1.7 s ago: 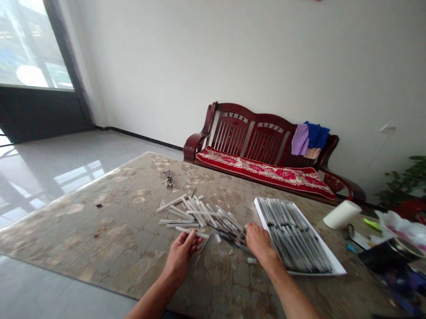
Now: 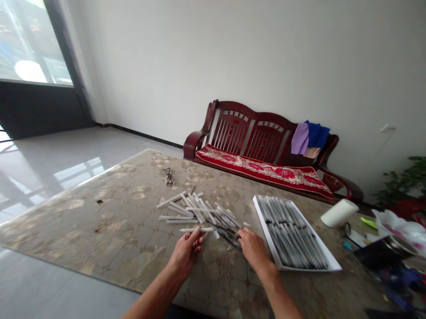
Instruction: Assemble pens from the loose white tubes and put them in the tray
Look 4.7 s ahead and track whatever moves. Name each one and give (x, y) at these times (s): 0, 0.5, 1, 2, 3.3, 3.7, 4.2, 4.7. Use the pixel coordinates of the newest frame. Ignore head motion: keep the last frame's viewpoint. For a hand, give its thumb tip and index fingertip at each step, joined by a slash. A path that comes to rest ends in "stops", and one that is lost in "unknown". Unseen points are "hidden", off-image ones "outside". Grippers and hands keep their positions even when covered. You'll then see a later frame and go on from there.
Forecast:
white pen tube: (196, 229) (201, 231) (202, 231) (209, 235) (213, 234) (201, 217) (214, 229) (216, 233)
translucent pen cap: (216, 235) hidden hidden hidden hidden hidden (228, 229) (225, 233)
left hand: (199, 229)/(199, 231) (204, 230)/(204, 233) (209, 229)/(205, 233) (214, 234)/(211, 238) (212, 230)/(210, 236) (201, 222)/(204, 225) (205, 232)/(207, 232) (209, 235)/(210, 234)
right hand: (242, 240)/(235, 241) (224, 231)/(223, 230) (222, 233)/(220, 232) (227, 235)/(224, 246) (220, 236)/(215, 253) (220, 236)/(219, 233) (232, 230)/(227, 229) (230, 235)/(223, 233)

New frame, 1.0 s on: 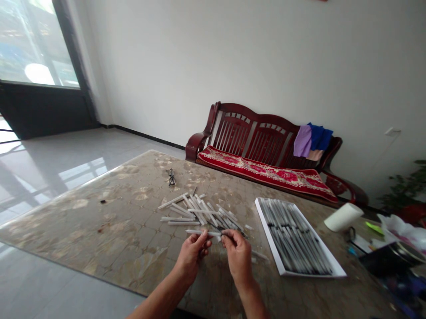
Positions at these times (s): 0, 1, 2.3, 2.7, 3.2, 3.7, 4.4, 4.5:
white pen tube: (204, 233) (211, 237) (215, 236) (203, 218) (216, 231) (218, 235) (225, 246) (234, 242)
left hand: (211, 230)/(207, 235) (216, 236)/(213, 240) (214, 232)/(212, 238) (203, 224)/(206, 227) (207, 234)/(209, 234) (210, 237)/(212, 236) (218, 249)/(221, 250) (219, 243)/(222, 245)
right hand: (224, 235)/(222, 234) (229, 237)/(226, 248) (222, 238)/(217, 255) (222, 238)/(220, 235) (234, 232)/(229, 231) (232, 237)/(225, 236) (233, 253)/(226, 244) (241, 247)/(240, 234)

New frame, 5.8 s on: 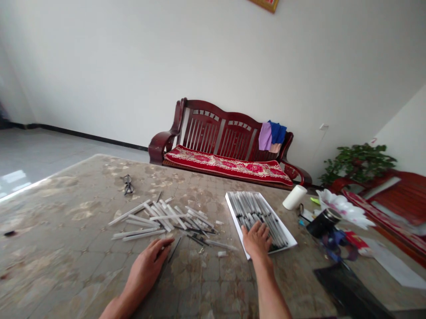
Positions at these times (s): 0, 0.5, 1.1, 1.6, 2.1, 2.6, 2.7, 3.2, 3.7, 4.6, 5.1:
white pen tube: (143, 235) (143, 235) (143, 235) (150, 235) (158, 236) (166, 236) (167, 236) (170, 243) (163, 239) (169, 241) (168, 241)
thin pen refill: hidden hidden hidden hidden (209, 228) (206, 239) (207, 238) (198, 241) hidden hidden hidden
left hand: (169, 246)/(174, 242) (169, 247)/(174, 242) (173, 264)/(175, 270) (149, 241)/(155, 236) (151, 231)/(154, 232) (165, 234)/(162, 235) (165, 234)/(162, 235) (169, 241)/(167, 242) (162, 239)/(159, 240) (167, 241)/(165, 241) (172, 239)/(167, 240)
right hand: (245, 227)/(259, 223) (249, 227)/(262, 226) (200, 242)/(198, 243) (199, 241)/(193, 241) (201, 236)/(201, 236) (202, 239)/(200, 238) (204, 240)/(202, 238) (200, 242)/(201, 232) (206, 236)/(202, 237) (194, 238)/(190, 237) (194, 239)/(191, 240)

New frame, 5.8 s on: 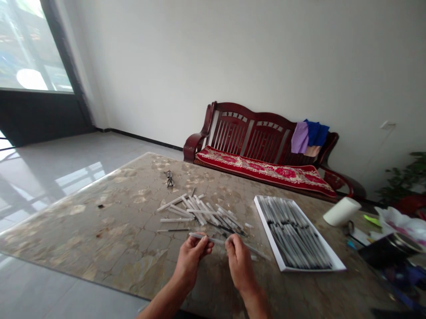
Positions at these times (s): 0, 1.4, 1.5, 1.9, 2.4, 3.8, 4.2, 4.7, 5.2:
white pen tube: (208, 238) (215, 239) (216, 239) (200, 229) (207, 234) (255, 226) (284, 203) hidden hidden
translucent pen cap: (254, 257) (254, 257) (254, 257) (248, 251) (242, 244) hidden hidden hidden hidden
left hand: (210, 237)/(206, 238) (212, 238)/(206, 238) (209, 242)/(205, 233) (207, 233)/(205, 233) (209, 233)/(203, 233) (226, 250)/(220, 238) (203, 261)/(208, 261) (201, 246)/(203, 250) (201, 252)/(204, 256)
right hand: (227, 239)/(226, 248) (229, 240)/(227, 260) (230, 241)/(226, 259) (248, 258)/(241, 250) (245, 244)/(243, 242) (263, 221)/(257, 222) (283, 205)/(282, 209) (251, 224)/(248, 225) (243, 234)/(241, 232)

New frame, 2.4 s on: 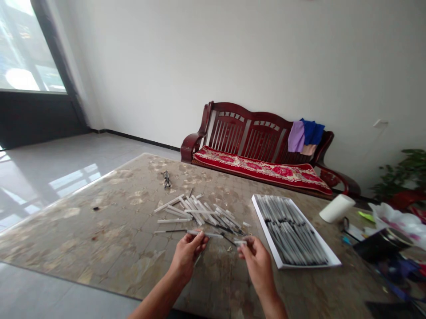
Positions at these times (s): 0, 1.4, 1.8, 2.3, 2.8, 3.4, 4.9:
white pen tube: (205, 234) (253, 225) (282, 202) hidden hidden hidden hidden
left hand: (207, 233)/(201, 233) (224, 249)/(218, 237) (201, 261)/(207, 261) (199, 246)/(202, 250) (199, 253)/(203, 256) (197, 214)/(201, 213) (209, 241)/(210, 242)
right hand: (243, 242)/(241, 241) (261, 220)/(254, 221) (281, 204)/(280, 207) (249, 223)/(246, 224) (241, 233)/(239, 232) (242, 232)/(238, 230) (239, 214)/(235, 217)

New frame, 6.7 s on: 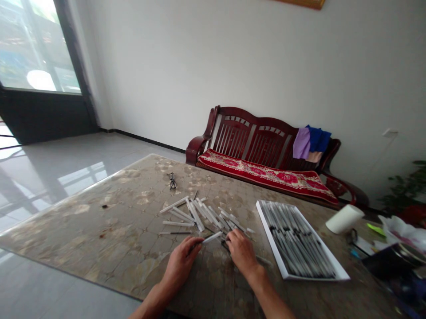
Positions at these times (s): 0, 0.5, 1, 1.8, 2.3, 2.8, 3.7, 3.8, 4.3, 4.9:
white pen tube: (210, 238) (209, 240) (212, 239) (216, 245) (210, 239) (207, 240) (210, 243) (209, 244) (215, 247) (289, 252)
dark pen tip: hidden (228, 233) (229, 233) (229, 243) hidden hidden hidden hidden hidden hidden
left hand: (201, 245)/(205, 243) (198, 246)/(202, 244) (202, 245)/(205, 243) (207, 247)/(211, 248) (209, 239)/(210, 242) (211, 239)/(210, 245) (214, 241)/(212, 250) (212, 241)/(211, 250) (222, 248)/(219, 254) (212, 249)/(210, 244)
right hand: (230, 241)/(226, 241) (229, 235)/(225, 235) (227, 235)/(226, 234) (231, 237)/(230, 249) (235, 242)/(231, 249) (231, 242)/(229, 250) (233, 242)/(231, 258) (230, 244)/(228, 255) (230, 257)/(226, 261) (292, 257)/(291, 262)

